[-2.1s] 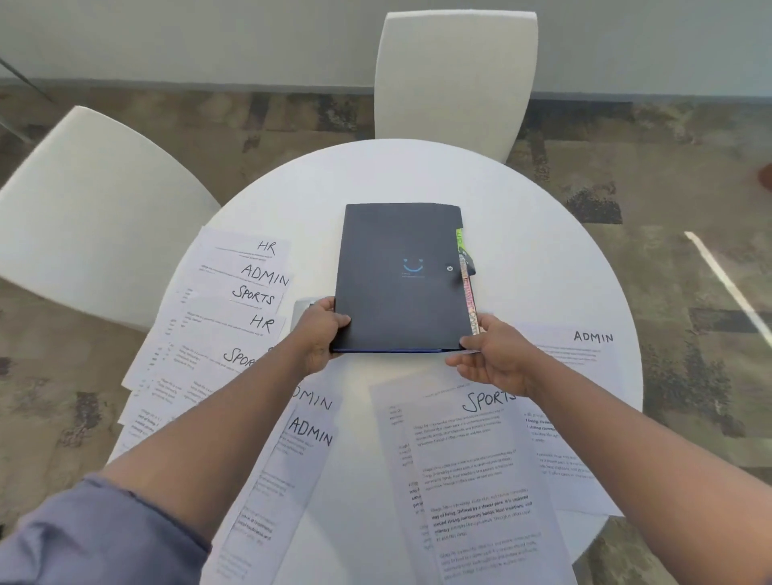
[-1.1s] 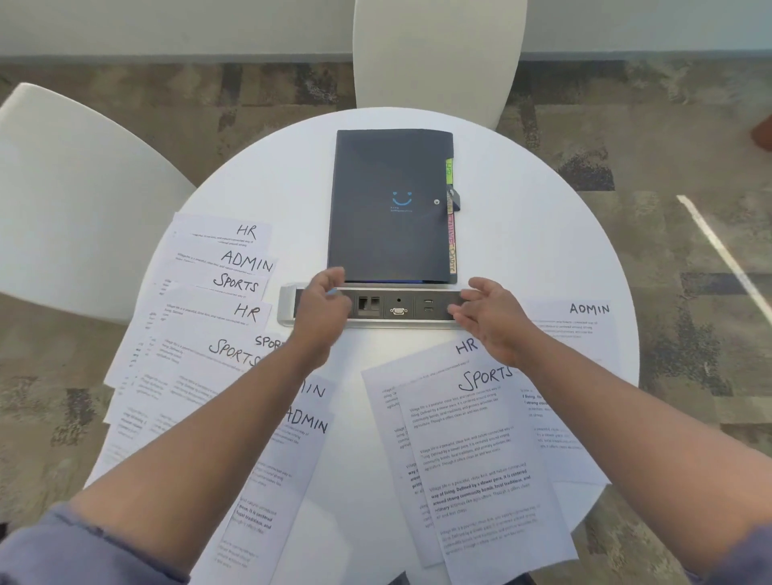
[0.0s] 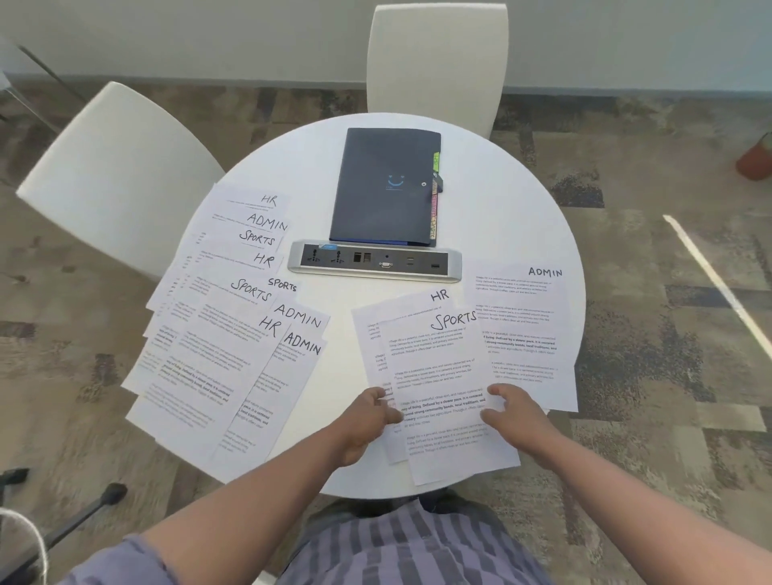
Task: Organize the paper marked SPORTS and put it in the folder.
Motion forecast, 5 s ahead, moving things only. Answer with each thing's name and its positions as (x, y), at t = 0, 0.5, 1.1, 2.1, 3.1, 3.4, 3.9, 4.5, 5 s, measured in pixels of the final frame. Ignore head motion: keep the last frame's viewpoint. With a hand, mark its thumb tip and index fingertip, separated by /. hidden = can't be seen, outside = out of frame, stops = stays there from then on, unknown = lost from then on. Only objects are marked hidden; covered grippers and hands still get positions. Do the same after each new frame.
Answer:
printed sheet marked SPORTS: (446, 392) (446, 392) (449, 392) (423, 369) (338, 357) (355, 358) (356, 361) (347, 358) (350, 350)
printed sheet marked SPORTS: (197, 322) (197, 322) (197, 322) (197, 322) (197, 322) (203, 333) (202, 323) (190, 283) (182, 244)
left hand: (399, 422)/(390, 400) (405, 435)/(402, 410) (413, 459)/(407, 420) (384, 411)/(387, 401) (155, 380)/(100, 370) (165, 395)/(162, 399) (142, 372)/(135, 371) (123, 330)/(125, 336) (89, 289)/(94, 292)
right hand: (484, 410)/(491, 387) (503, 430)/(516, 420) (517, 435)/(511, 439) (474, 389)/(464, 375) (345, 371)/(345, 359) (360, 378)/(364, 365) (362, 381)/(363, 368) (361, 376)/(358, 364) (377, 366)/(367, 357)

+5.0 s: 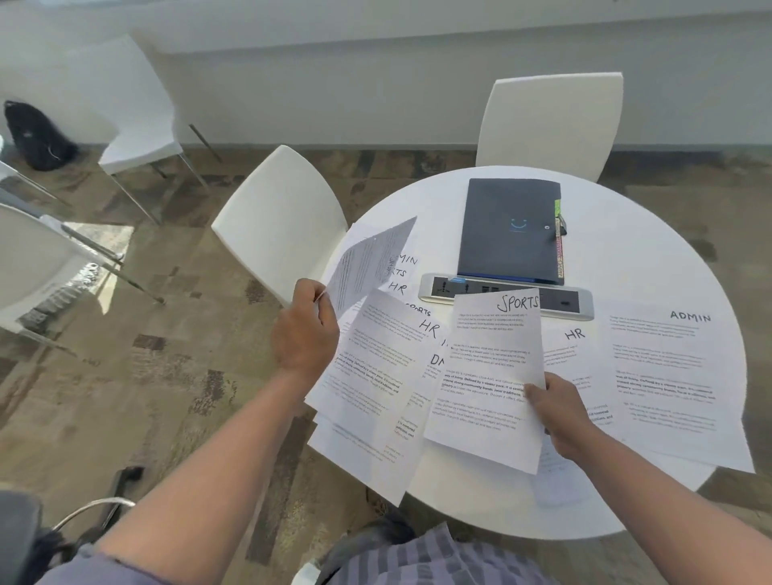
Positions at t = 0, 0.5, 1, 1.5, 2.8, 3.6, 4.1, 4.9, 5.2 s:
printed sheet marked SPORTS: (489, 376) (485, 360) (506, 343) (495, 371) hidden hidden hidden hidden hidden
printed sheet marked SPORTS: (364, 265) (402, 304) (425, 327) (414, 368) (452, 376) (439, 347) (440, 356) stops
printed sheet marked SPORTS: (360, 277) (360, 277) (360, 277) (360, 277) (360, 277) (360, 277) (346, 309) stops
left hand: (319, 292)/(320, 295) (337, 290)/(328, 289) (368, 373)/(360, 364) (376, 348)/(379, 343) (412, 374)/(423, 361) (301, 347)/(297, 337) (302, 351)/(292, 346) (292, 343)/(304, 333) (305, 327)/(304, 324)
right hand: (530, 391)/(517, 382) (503, 370)/(495, 357) (504, 357)/(493, 342) (486, 372)/(467, 362) (496, 389)/(483, 376) (463, 348)/(456, 339) (449, 356)/(447, 347) (445, 359)/(445, 349) (449, 363)/(447, 352)

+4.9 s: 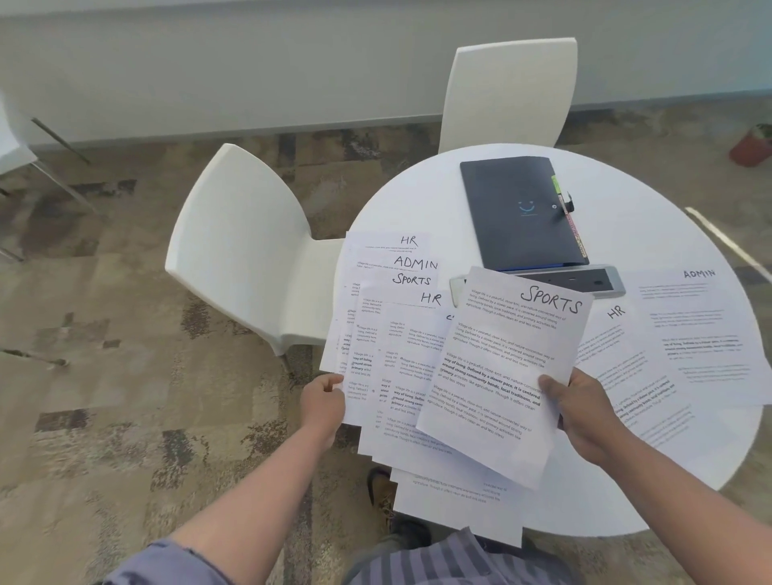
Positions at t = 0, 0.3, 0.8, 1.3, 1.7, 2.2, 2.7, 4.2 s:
printed sheet marked SPORTS: (507, 372) (511, 374) (509, 378) (522, 377) (539, 402) (636, 371) (669, 371) hidden
printed sheet marked SPORTS: (370, 335) (374, 334) (392, 298) (423, 263) (507, 313) (596, 336) (626, 364) (675, 398)
left hand: (335, 398)/(344, 382) (348, 375)/(345, 372) (368, 319)/(366, 329) (412, 257)/(410, 267) (468, 251)/(471, 253) (517, 313)/(506, 306) (523, 374)/(510, 366) (603, 403)/(621, 386)
right hand: (542, 379)/(535, 367) (549, 382)/(540, 370) (547, 383)/(538, 371) (566, 385)/(556, 373) (578, 397)/(568, 382) (636, 372)/(622, 353) (667, 358)/(648, 341) (692, 408)/(684, 396)

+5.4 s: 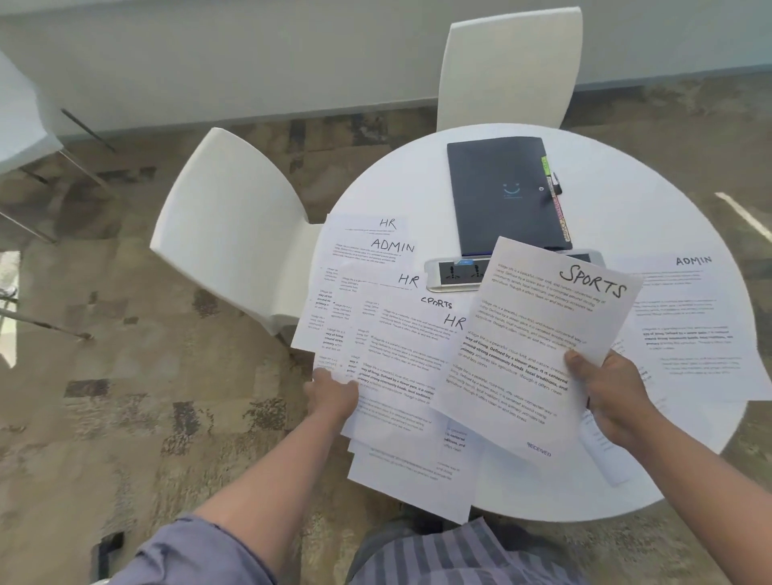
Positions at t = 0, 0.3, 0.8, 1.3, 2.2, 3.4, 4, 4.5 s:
printed sheet marked SPORTS: (537, 350) (529, 353) (536, 363) (555, 368) outside hidden hidden hidden
printed sheet marked SPORTS: (376, 344) (380, 341) (393, 306) (422, 262) (644, 349) (639, 380) (643, 366) (620, 310)
left hand: (351, 384)/(327, 377) (345, 377)/(343, 378) (339, 329)/(340, 342) (370, 270)/(373, 271) (582, 353)/(583, 346) (593, 396)/(601, 362) (601, 371)/(602, 357) (596, 350)/(576, 328)
right hand: (569, 354)/(563, 343) (565, 357)/(560, 348) (572, 367)/(567, 356) (599, 375)/(591, 363) outside/(750, 323) (713, 391)/(709, 377) (737, 365)/(727, 355) (734, 385)/(721, 360)

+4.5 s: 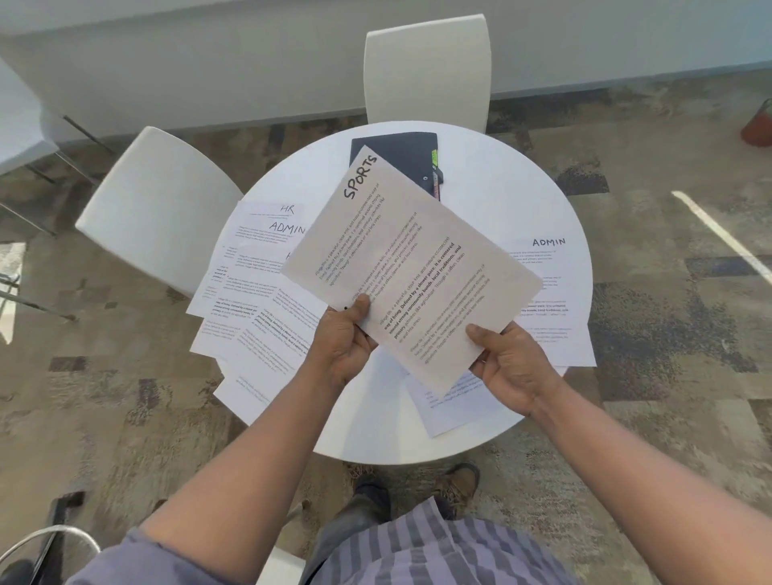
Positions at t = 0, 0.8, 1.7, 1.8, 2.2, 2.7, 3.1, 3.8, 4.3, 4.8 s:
printed sheet marked SPORTS: (413, 273) (428, 333) (441, 347) (441, 344) (435, 319) (444, 251) (387, 250) (435, 248) (505, 194) (507, 195)
left hand: (371, 302)/(369, 286) (354, 345)/(357, 342) (359, 369)/(372, 371) (362, 368)/(373, 369) (353, 297)/(363, 296) (404, 281)/(405, 274) (358, 264)/(362, 251) (409, 250)/(410, 245) (430, 203)/(404, 194) (439, 217)/(408, 197)
right hand: (468, 330)/(465, 310) (498, 351)/(489, 339) (497, 361)/(494, 346) (496, 363)/(492, 349) (504, 334)/(499, 324) (483, 312)/(485, 294) (456, 283)/(453, 272) (477, 258)/(469, 255) (533, 210)/(527, 206) (535, 209)/(530, 204)

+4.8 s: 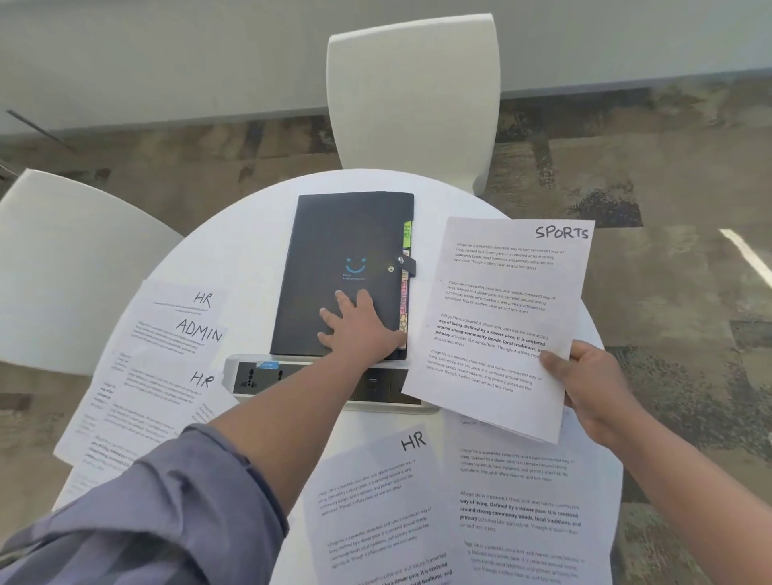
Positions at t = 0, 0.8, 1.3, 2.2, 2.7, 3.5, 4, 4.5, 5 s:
dark expanding folder with smiley: (345, 271) (346, 271) (330, 266) (147, 460) (114, 450) (130, 485) (137, 476) (126, 475) (104, 471)
printed sheet marked SPORTS: (502, 323) (500, 329) (497, 320) (390, 439) (331, 467) (325, 481) outside (220, 483) (197, 449)
left hand: (403, 336)/(363, 297) (399, 327)/(373, 293) (325, 294)/(334, 293) (228, 503)/(192, 415) (193, 483)/(187, 432) (202, 453)/(190, 481) (219, 444)/(192, 475) (223, 447)/(192, 479) (213, 447)/(174, 481)
right hand: (543, 356)/(535, 345) (541, 360)/(533, 348) (539, 356)/(530, 345) (436, 498)/(419, 480) (389, 531)/(367, 511) outside/(389, 570) outside (275, 509)/(295, 515) (257, 454)/(244, 475)

